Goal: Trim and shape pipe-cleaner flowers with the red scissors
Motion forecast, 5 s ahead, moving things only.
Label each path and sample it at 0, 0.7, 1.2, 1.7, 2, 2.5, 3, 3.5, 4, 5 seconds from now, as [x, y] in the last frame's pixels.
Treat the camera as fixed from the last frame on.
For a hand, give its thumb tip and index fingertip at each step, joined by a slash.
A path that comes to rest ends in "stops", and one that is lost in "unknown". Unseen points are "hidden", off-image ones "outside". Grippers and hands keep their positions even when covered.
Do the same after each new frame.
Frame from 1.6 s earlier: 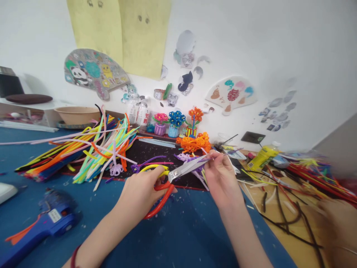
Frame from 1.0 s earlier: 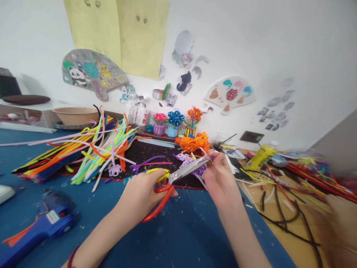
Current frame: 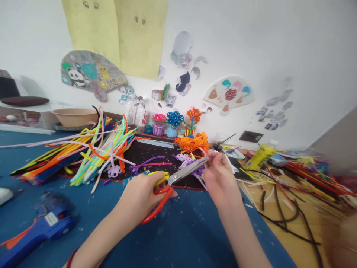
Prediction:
red and yellow handled scissors: [170, 181] [170, 177] [164, 169] [171, 180] [170, 180] [169, 176] [170, 179] [170, 180] [171, 181] [172, 182]
left hand: [176, 192]/[160, 192] [170, 191]/[163, 180] [169, 181]/[158, 183] [174, 190]/[164, 186] [175, 192]/[162, 190] [172, 188]/[161, 184] [174, 191]/[161, 188] [173, 191]/[163, 186] [176, 195]/[163, 192] [176, 196]/[159, 194]

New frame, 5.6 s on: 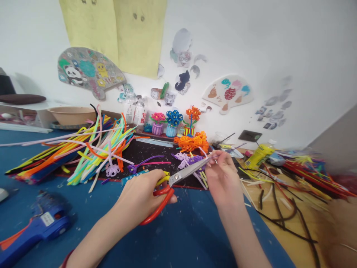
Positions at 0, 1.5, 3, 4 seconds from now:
right hand: [223, 152]/[219, 159] [219, 154]/[216, 160] [214, 154]/[213, 160] [218, 154]/[216, 161]

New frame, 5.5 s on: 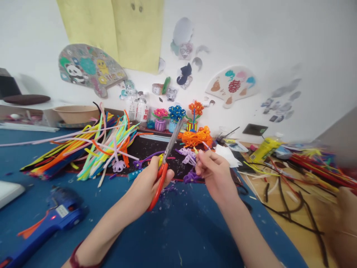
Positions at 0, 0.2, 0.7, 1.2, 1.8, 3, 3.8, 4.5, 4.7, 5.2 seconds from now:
red and yellow handled scissors: [165, 159] [161, 160] [167, 164] [160, 160] [169, 164] [174, 173] [172, 168] [151, 163] [158, 165] [127, 151]
purple pipe-cleaner flower: [191, 177] [182, 189] [180, 194] [175, 193] [183, 179] [183, 174] [183, 170] [223, 216] [223, 223] [208, 160]
left hand: [172, 173]/[166, 174] [174, 168]/[166, 170] [183, 180]/[172, 178] [178, 177]/[170, 180] [172, 186]/[166, 171] [175, 183]/[166, 180] [167, 181]/[163, 175] [168, 165]/[159, 165] [174, 171]/[164, 171] [156, 159]/[143, 158]
right hand: [199, 153]/[203, 166] [188, 159]/[193, 172] [184, 161]/[185, 171] [177, 175]/[178, 178] [186, 165]/[188, 170] [192, 163]/[190, 168] [191, 162]/[191, 167] [198, 200]/[200, 201] [196, 208]/[199, 209] [198, 167]/[192, 161]

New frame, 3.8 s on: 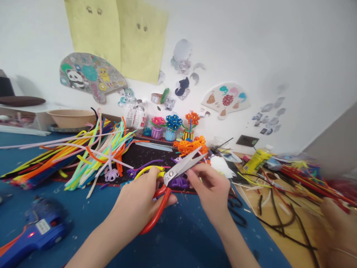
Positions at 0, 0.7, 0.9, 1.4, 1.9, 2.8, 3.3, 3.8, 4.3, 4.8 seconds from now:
red and yellow handled scissors: [168, 178] [147, 173] [154, 175] [124, 160] [143, 159] [166, 183] [166, 183] [166, 185] [166, 185] [154, 166]
purple pipe-cleaner flower: [180, 181] [219, 232] [219, 239] [204, 172] [209, 159] [224, 159] [225, 159] [226, 160] [226, 160] [216, 162]
left hand: [162, 192]/[158, 186] [165, 176]/[155, 175] [171, 182]/[160, 181] [153, 169]/[140, 168] [154, 172]/[144, 168] [168, 193]/[159, 189] [169, 198]/[153, 193] [170, 200]/[153, 194] [169, 199]/[150, 196] [162, 178]/[150, 180]
right hand: [188, 172]/[188, 178] [195, 214]/[196, 214] [193, 223]/[195, 224] [194, 178]/[189, 172] [200, 160]/[195, 157] [217, 163]/[212, 154] [217, 165]/[216, 152] [218, 164]/[217, 151] [217, 164]/[218, 155] [206, 164]/[205, 159]

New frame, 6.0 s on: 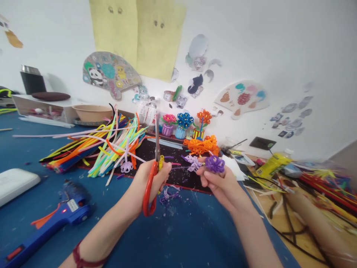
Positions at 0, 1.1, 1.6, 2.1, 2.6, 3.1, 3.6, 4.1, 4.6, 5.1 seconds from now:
red and yellow handled scissors: [157, 158] [161, 162] [164, 163] [174, 162] [164, 161] [165, 161] [174, 171] [175, 173] [176, 176] [177, 178]
purple pipe-cleaner flower: [215, 165] [220, 174] [220, 175] [227, 155] [223, 158] [225, 159] [245, 157] [246, 155] stops
left hand: [175, 164]/[164, 183] [177, 171]/[159, 183] [178, 175]/[161, 185] [179, 175]/[168, 173] [184, 175]/[176, 179] [177, 171]/[169, 179] [179, 179]/[165, 171] [180, 182]/[166, 179] [178, 186]/[165, 185] [179, 190]/[163, 186]
right hand: [204, 173]/[201, 161] [199, 175]/[203, 171] [197, 175]/[198, 174] [209, 164]/[210, 169] [202, 165]/[203, 169] [211, 162]/[213, 165] [227, 157]/[228, 158] [228, 156]/[227, 159] [230, 156]/[229, 156] [231, 156]/[230, 156]

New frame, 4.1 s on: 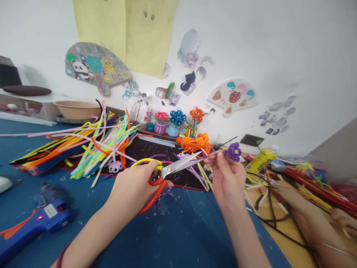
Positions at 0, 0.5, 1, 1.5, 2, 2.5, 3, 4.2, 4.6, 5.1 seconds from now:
left hand: [170, 181]/[156, 178] [168, 186]/[155, 184] [169, 189]/[153, 185] [171, 190]/[152, 186] [168, 186]/[156, 184] [168, 186]/[156, 187] [165, 186]/[158, 182] [168, 188]/[155, 188] [168, 188]/[153, 187] [169, 189]/[152, 189]

